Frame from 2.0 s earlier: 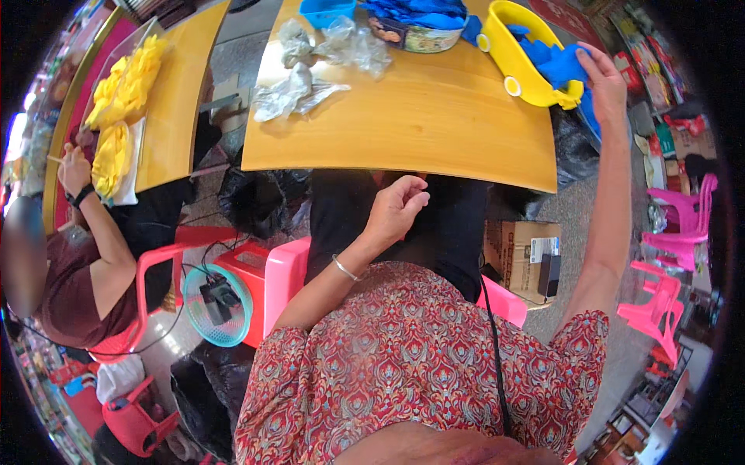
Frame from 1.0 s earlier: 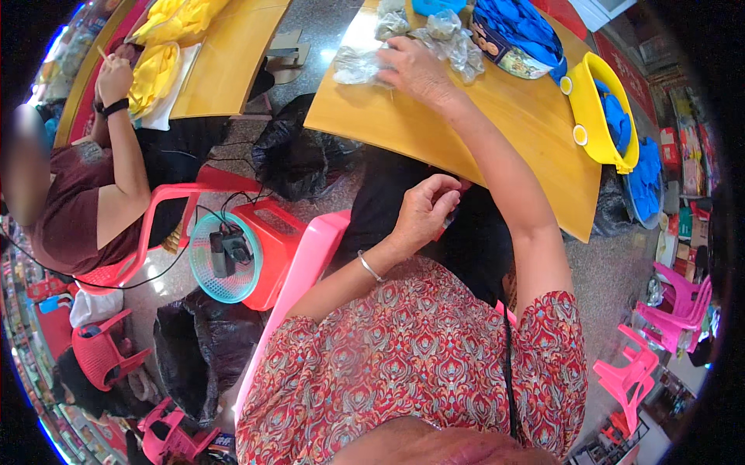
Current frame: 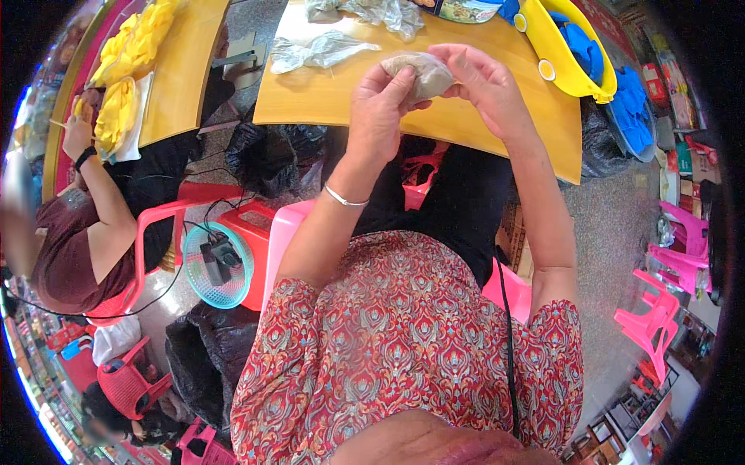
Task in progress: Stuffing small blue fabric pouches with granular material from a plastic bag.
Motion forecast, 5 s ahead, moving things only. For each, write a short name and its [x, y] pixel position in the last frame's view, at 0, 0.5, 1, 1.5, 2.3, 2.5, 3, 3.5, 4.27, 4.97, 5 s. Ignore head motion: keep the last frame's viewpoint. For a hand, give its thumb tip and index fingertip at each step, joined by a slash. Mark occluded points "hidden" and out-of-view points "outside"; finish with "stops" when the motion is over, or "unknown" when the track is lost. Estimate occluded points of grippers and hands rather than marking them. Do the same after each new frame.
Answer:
small clear plastic bag of granules: [419, 76] [461, 70] [463, 61] [480, 77] [507, 59] stops
small blue fabric pouch: hidden hidden hidden hidden outside [474, 25] [442, 75] [450, 63] [448, 67] [458, 59] [457, 61]
left hand: [412, 70]/[417, 63] [425, 72]/[430, 57] [447, 70]/[441, 61] [439, 32]/[435, 27] outside outside [428, 43]/[445, 58] [444, 62]/[441, 54] [450, 67]/[449, 61] [451, 57]/[453, 52] [452, 55]/[453, 51]
right hand: [446, 65]/[432, 57] [474, 48]/[464, 37] [469, 60]/[462, 48] [475, 72]/[475, 59] [512, 65]/[518, 55] [512, 53]/[507, 38] [488, 73]/[479, 57] [476, 82]/[474, 70] [469, 82]/[467, 76] stops

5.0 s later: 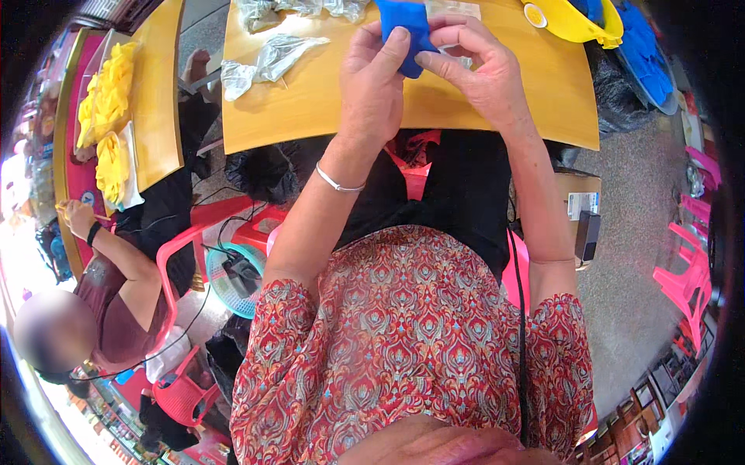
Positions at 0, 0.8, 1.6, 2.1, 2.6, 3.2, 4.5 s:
small clear plastic bag of granules: [456, 14] [456, 14] [456, 14] [456, 14] [456, 14] [443, 41] [445, 49]
small blue fabric pouch: [405, 34] [398, 44] [413, 38] [406, 47] [411, 49] [380, 39] [386, 38]
left hand: [395, 30]/[399, 22] [393, 31]/[407, 28] [414, 54]/[402, 48] [396, 45]/[387, 45] [401, 51]/[392, 39] [359, 25]/[375, 16] [370, 23]/[378, 19]
right hand: [424, 60]/[426, 43] [413, 98]/[412, 51] [413, 83]/[414, 54] [414, 57]/[413, 39] [426, 45]/[424, 33] [464, 25]/[474, 6] [442, 58]/[435, 32]

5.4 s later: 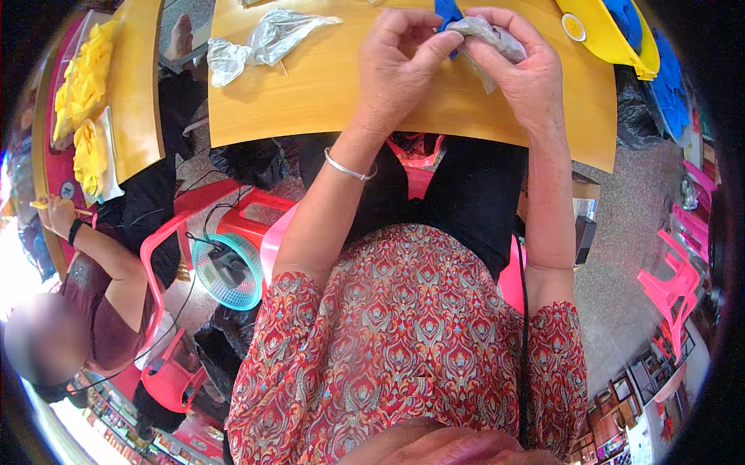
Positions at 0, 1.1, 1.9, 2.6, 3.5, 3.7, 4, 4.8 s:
small clear plastic bag of granules: [487, 42] [487, 36] [477, 53] [493, 48] [464, 36] [470, 46] [484, 53] [476, 27]
small blue fabric pouch: [448, 16] [453, 14] [445, 8] [465, 25] [430, 16] [443, 15] [455, 23] [437, 14]
left hand: [446, 35]/[438, 23] [453, 35]/[446, 32] [445, 33]/[438, 28] [458, 37]/[449, 18] [441, 24]/[445, 7] [454, 31]/[457, 12] [444, 29]/[457, 11] [441, 20]/outside
right hand: [471, 44]/[475, 22] [468, 40]/[475, 12] [472, 46]/[464, 28] [474, 33]/[472, 23] [459, 57]/[454, 25] [456, 61]/[452, 26] [472, 51]/[464, 27] [460, 36]/[451, 20]

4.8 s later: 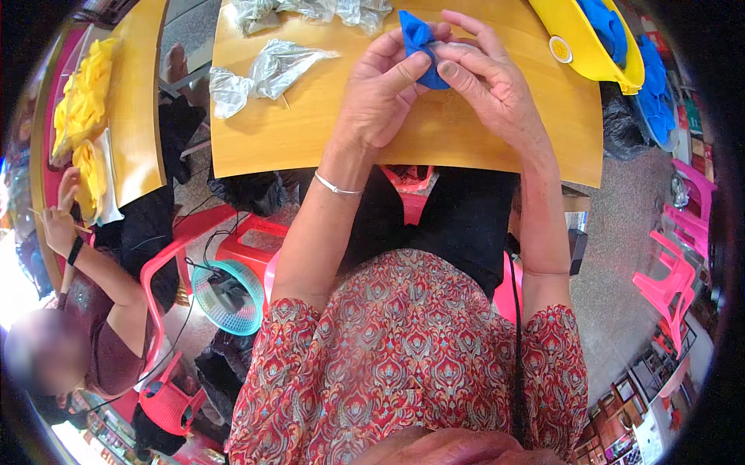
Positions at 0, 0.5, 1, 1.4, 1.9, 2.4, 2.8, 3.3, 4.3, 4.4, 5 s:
small clear plastic bag of granules: [459, 58] [462, 58] [453, 42] [461, 50] [438, 38] [452, 68] [446, 68] [428, 56] [425, 49] [436, 62] [433, 61]
small blue fabric pouch: [421, 46] [425, 46] [425, 42] [424, 46] [412, 40] [419, 35] [406, 34] [405, 55] [400, 55] [403, 54] [403, 49]
left hand: [426, 54]/[429, 27] [420, 42]/[437, 28] [427, 45]/[434, 30] [412, 39]/[431, 30] [392, 31]/[423, 21] [429, 48]/[442, 30] [430, 45]/[434, 17] [396, 32]/[408, 15] [387, 37]/[393, 24] [385, 35]/[389, 25] [382, 32]/[394, 16]
right hand: [443, 68]/[435, 52] [440, 66]/[434, 43] [451, 62]/[442, 43] [443, 54]/[448, 30] [428, 68]/[427, 39] [433, 74]/[429, 41] [414, 81]/[422, 42] [421, 92]/[417, 59] [432, 70]/[422, 49] [434, 69]/[431, 50] [422, 75]/[414, 46]

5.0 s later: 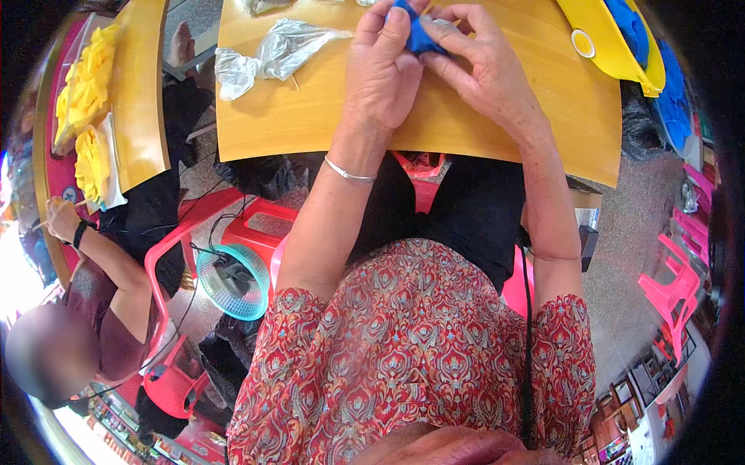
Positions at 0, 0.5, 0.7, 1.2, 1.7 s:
small clear plastic bag of granules: [449, 44] [465, 56] [469, 67] [468, 57] [459, 54]
small blue fabric pouch: [418, 31] [435, 38] [442, 37] [445, 40] [442, 32]
left hand: [397, 13]/outside [424, 20]/[457, 19] [439, 27]/[467, 29] [430, 23]/[465, 34] [431, 25]/[469, 35]
right hand: [438, 58]/[430, 29] [454, 68]/[443, 32] [461, 64]/[454, 27] [466, 53]/[472, 23] [440, 71]/[465, 26]

